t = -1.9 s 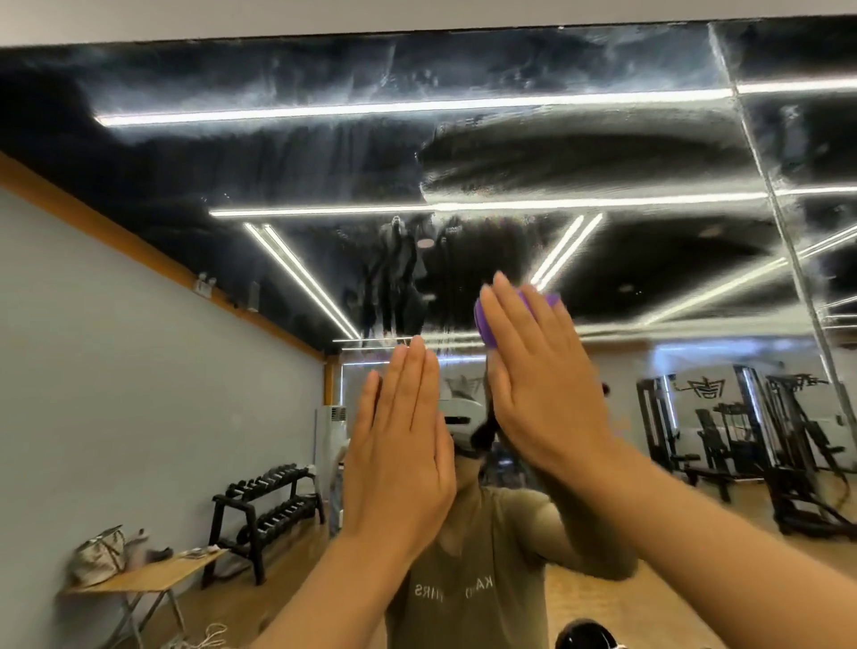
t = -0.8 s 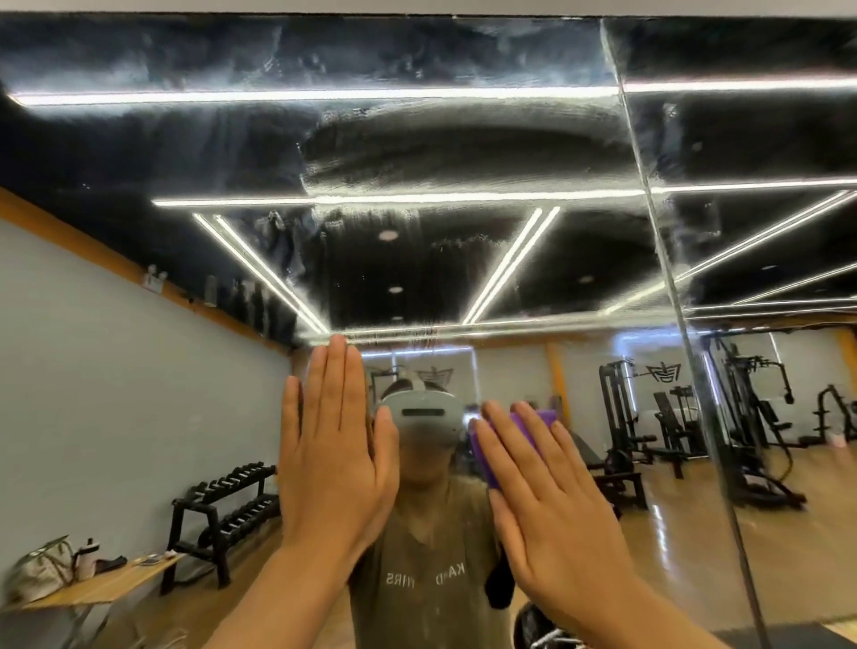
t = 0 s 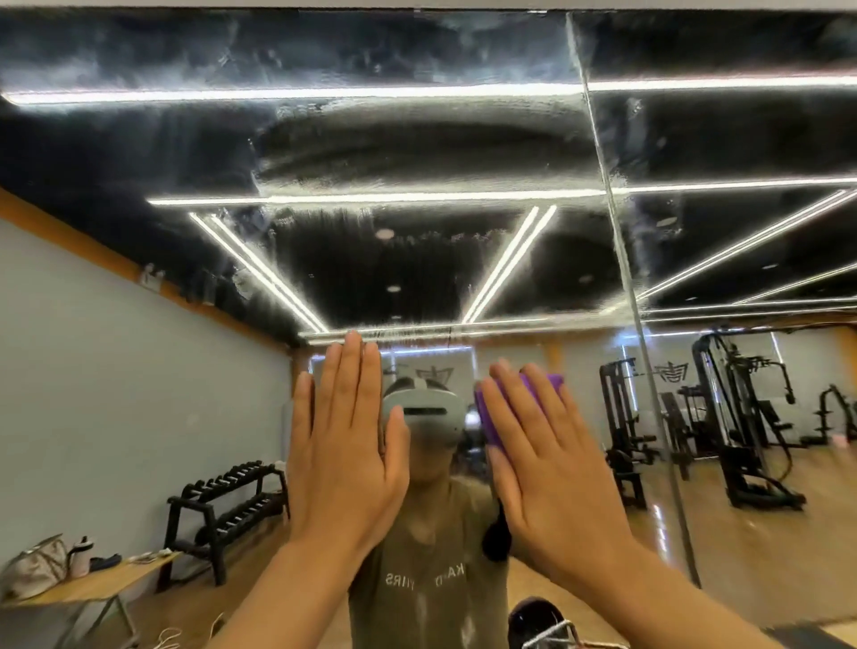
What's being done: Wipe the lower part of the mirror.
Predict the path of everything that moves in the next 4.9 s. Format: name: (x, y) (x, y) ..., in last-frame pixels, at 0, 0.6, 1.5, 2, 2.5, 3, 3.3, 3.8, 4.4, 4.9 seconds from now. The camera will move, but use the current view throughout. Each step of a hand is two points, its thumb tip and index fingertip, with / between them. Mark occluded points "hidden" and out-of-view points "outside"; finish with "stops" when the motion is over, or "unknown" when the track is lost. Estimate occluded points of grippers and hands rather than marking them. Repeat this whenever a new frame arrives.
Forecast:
purple cleaning sponge with black strap: (518, 408) (531, 247) (596, 275) (627, 490) (608, 339) (639, 569) (593, 378) (617, 598) (555, 333) (570, 616)
left hand: (394, 407)/(366, 338) (419, 401)/(381, 336) (438, 414)/(398, 352) (434, 414)/(395, 352) (434, 413)/(391, 351) (432, 416)/(392, 352) (431, 413)/(392, 352) (427, 413)/(392, 353) (426, 414)/(391, 354) (425, 451)/(402, 380)
right hand: (493, 444)/(492, 377) (497, 264)/(506, 205) (562, 294)/(575, 235) (596, 533)/(589, 454) (572, 364)/(583, 299) (615, 626)/(593, 548) (579, 414)/(559, 354) outside/(559, 604) (547, 362)/(532, 307) outside

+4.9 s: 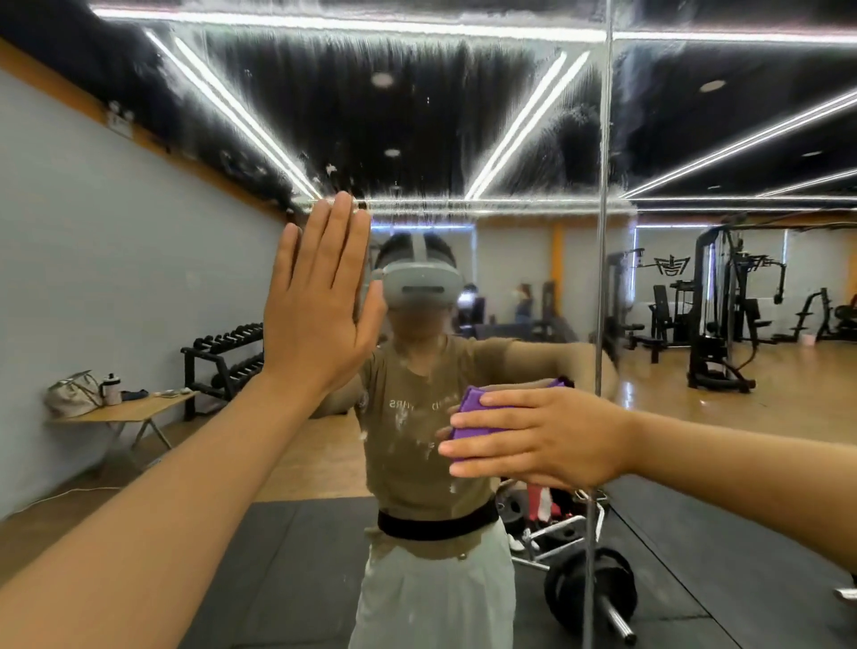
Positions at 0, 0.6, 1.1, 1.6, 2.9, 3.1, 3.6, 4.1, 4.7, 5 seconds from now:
purple cleaning sponge with black strap: (489, 415) (465, 281) (446, 222) (430, 437) (408, 182) (366, 399) (389, 145) (346, 427) (302, 375) (302, 408)
left hand: (372, 274)/(351, 203) (367, 286)/(351, 216) (313, 318)/(308, 249) (309, 317)/(307, 251) (269, 326)/(254, 256) (256, 334)/(243, 265) (238, 340)/(229, 273) (208, 360)/(202, 293) (195, 364)/(183, 297) (191, 361)/(162, 290)
right hand: (503, 459)/(447, 447) (454, 315)/(430, 261) (442, 257)/(410, 209) (438, 486)/(378, 461) (387, 218)/(385, 153) (356, 449)/(310, 408) (374, 180)/(364, 112) (353, 473)/(296, 456) (304, 422)/(241, 375) (312, 446)/(246, 432)

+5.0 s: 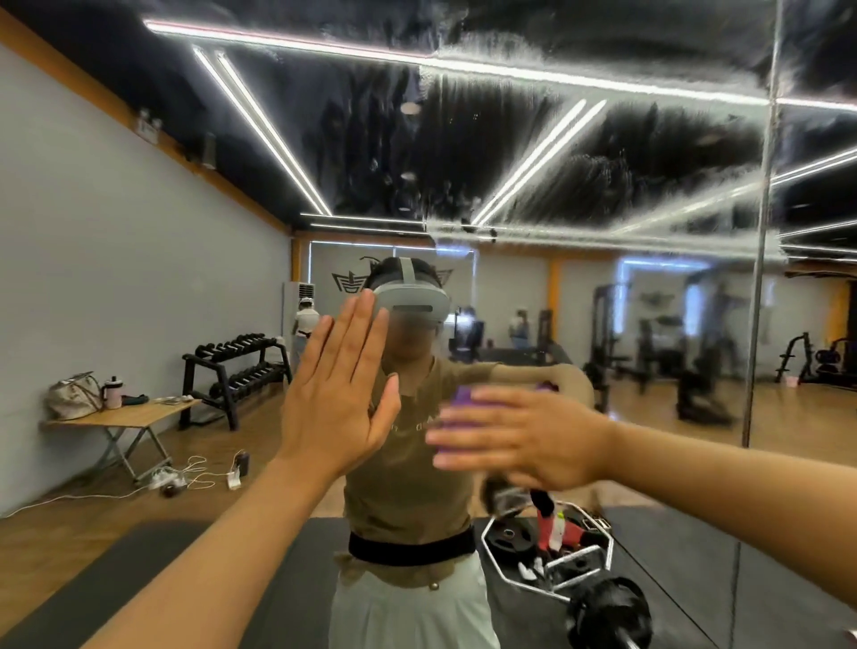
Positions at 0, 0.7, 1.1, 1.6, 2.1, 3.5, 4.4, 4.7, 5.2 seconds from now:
purple cleaning sponge with black strap: (479, 419) (457, 416) (471, 177) (455, 413) (459, 212) (491, 468) (532, 473) (544, 435) (532, 409)
left hand: (392, 369)/(374, 302) (373, 369)/(350, 300) (360, 370)/(347, 305) (361, 377)/(348, 309) (352, 420)/(346, 357) (381, 430)/(346, 371) (397, 420)/(347, 376) (422, 412)/(349, 376) (430, 408)/(357, 382)
right hand: (486, 456)/(431, 439) (462, 466)/(409, 434) (468, 211)/(444, 157) (466, 466)/(410, 434) (456, 246)/(433, 195) (464, 496)/(462, 444) (501, 501)/(513, 443) (510, 457)/(526, 398) (503, 438)/(513, 383)

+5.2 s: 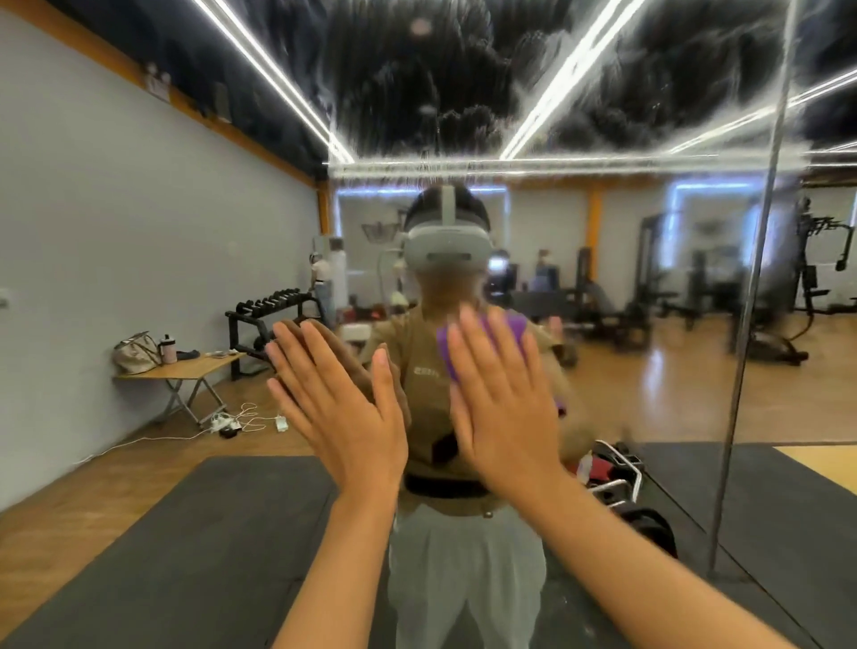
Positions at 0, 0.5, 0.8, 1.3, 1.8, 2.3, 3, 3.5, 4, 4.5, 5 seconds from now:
purple cleaning sponge with black strap: (485, 347) (523, 201) (500, 289) (521, 360) (582, 396) (610, 228) (636, 423) (682, 282) (691, 324) (684, 379) (697, 343)
left hand: (374, 349)/(296, 325) (375, 362)/(326, 321) (375, 362)/(328, 323) (377, 366)/(328, 325) stops
right hand: (457, 378)/(460, 319) (493, 231)/(506, 158) (471, 322)/(476, 257) (507, 393)/(488, 338) (549, 429)/(563, 364) (572, 259)/(599, 182) (604, 454)/(612, 390) (641, 309)/(680, 241) (643, 349)/(682, 278) (643, 404)/(679, 341) (657, 362)/(688, 301)

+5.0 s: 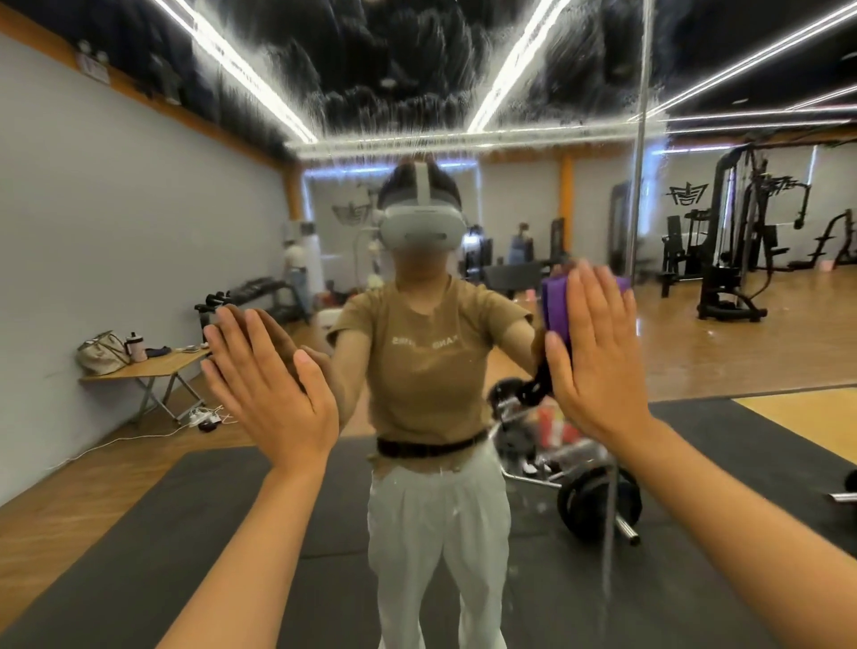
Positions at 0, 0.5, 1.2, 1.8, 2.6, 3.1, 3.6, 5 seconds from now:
purple cleaning sponge with black strap: (585, 306) (561, 417) (582, 292) (563, 497) (512, 519) (530, 294) (475, 526) (515, 283)
right hand: (552, 326)/(578, 267) (536, 443)/(547, 393) (555, 312)/(583, 255) (548, 521)/(540, 474) (501, 545)/(488, 502) (505, 316)/(531, 260) (482, 555)/(443, 526) (500, 304)/(521, 247)

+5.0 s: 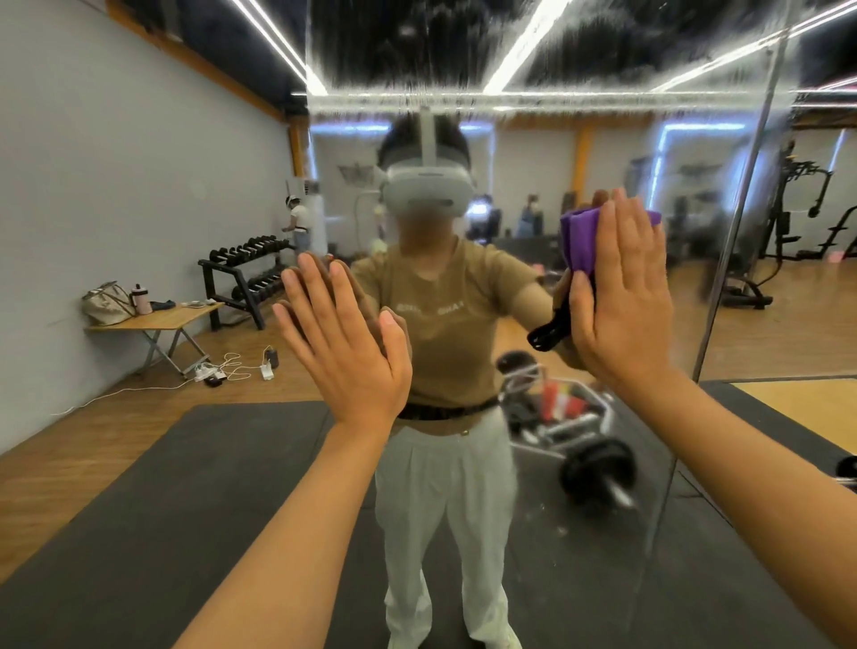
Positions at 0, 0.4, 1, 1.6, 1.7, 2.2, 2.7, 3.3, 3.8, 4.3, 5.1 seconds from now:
purple cleaning sponge with black strap: (608, 241) (509, 503) (500, 249) (459, 373) (473, 290) (423, 510) (454, 242) (441, 463) (387, 360) (360, 353) (364, 426)
left hand: (376, 305)/(325, 263) (375, 311)/(324, 264) (340, 360)/(326, 300) (329, 383)/(319, 325) (330, 385)/(320, 326) (317, 405)/(313, 347) (318, 402)/(313, 347) (315, 405)/(314, 348) (301, 408)/(291, 352) (280, 415)/(271, 362) (289, 434)/(275, 379)
right hand: (587, 263)/(620, 202) (522, 534)/(477, 502) (478, 275)/(499, 211) (451, 397)/(450, 340) (455, 314)/(471, 253) (431, 543)/(391, 508) (439, 264)/(458, 199) (445, 489)/(409, 454) (383, 395)/(364, 338) (362, 382)/(331, 329) (369, 453)/(335, 410)

